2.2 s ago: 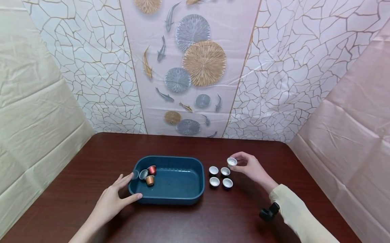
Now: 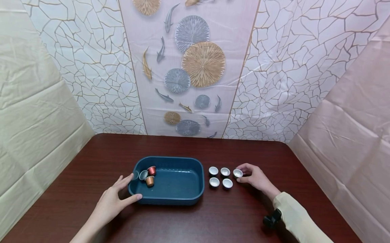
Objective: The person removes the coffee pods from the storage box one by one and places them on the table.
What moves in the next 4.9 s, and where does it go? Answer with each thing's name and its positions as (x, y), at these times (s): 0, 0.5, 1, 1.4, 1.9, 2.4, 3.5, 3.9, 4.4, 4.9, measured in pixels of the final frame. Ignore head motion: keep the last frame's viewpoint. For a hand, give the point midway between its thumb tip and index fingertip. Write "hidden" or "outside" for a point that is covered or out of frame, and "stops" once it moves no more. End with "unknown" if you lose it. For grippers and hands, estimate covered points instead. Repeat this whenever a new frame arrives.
right hand: (239, 174) (239, 170) (238, 166) (233, 159) (220, 151) (201, 148) (157, 160) (148, 171) (147, 176) (147, 176)

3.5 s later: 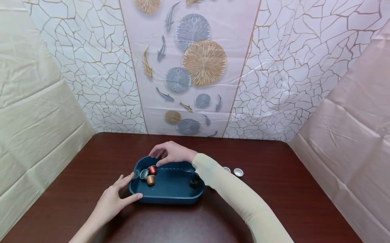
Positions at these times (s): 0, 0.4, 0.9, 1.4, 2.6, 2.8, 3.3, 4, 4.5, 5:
dark coffee pod with silver top: (144, 174) (144, 174) (144, 174) (143, 176) (143, 174) (144, 170) (154, 159) (178, 160) (195, 160) (212, 163)
right hand: (157, 160) (149, 170) (148, 175) (148, 176) (148, 174) (149, 170) (158, 159) (182, 159) (198, 160) (214, 163)

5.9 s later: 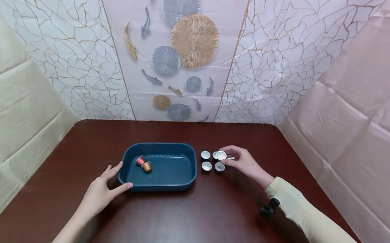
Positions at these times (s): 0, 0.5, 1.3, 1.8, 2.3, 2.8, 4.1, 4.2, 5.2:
dark coffee pod with silver top: (221, 156) (227, 158) (232, 163) (232, 166) stops
right hand: (224, 155) (229, 157) (234, 162) (235, 165) (235, 166) (235, 167) (238, 161) (238, 160) (220, 141)

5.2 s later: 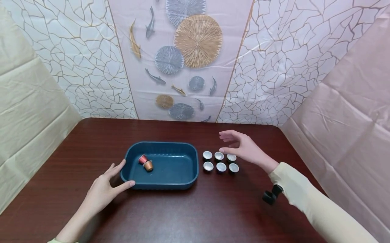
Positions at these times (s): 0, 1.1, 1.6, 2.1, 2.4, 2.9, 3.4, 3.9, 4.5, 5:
right hand: (223, 141) (188, 135) (172, 139) (160, 140) (154, 143) (148, 154) (149, 163) stops

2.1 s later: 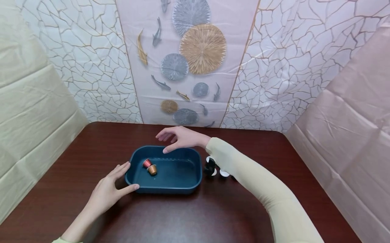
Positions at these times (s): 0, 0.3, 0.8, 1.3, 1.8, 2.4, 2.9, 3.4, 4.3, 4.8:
red coffee pod: (147, 164) (147, 164) (147, 164) (147, 164) (147, 165) (148, 165) (149, 165) (149, 167) (148, 159) (152, 151)
right hand: (165, 144) (159, 147) (153, 157) (153, 166) (153, 168) (152, 165) (152, 167) (152, 168) (152, 160) (157, 151)

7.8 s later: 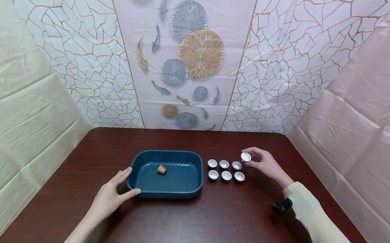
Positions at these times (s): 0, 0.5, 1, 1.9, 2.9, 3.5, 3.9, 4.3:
red coffee pod: (246, 157) (249, 163) (249, 166) stops
right hand: (246, 157) (250, 162) (250, 166) (251, 167) (250, 160) (241, 151) (225, 144) (208, 139)

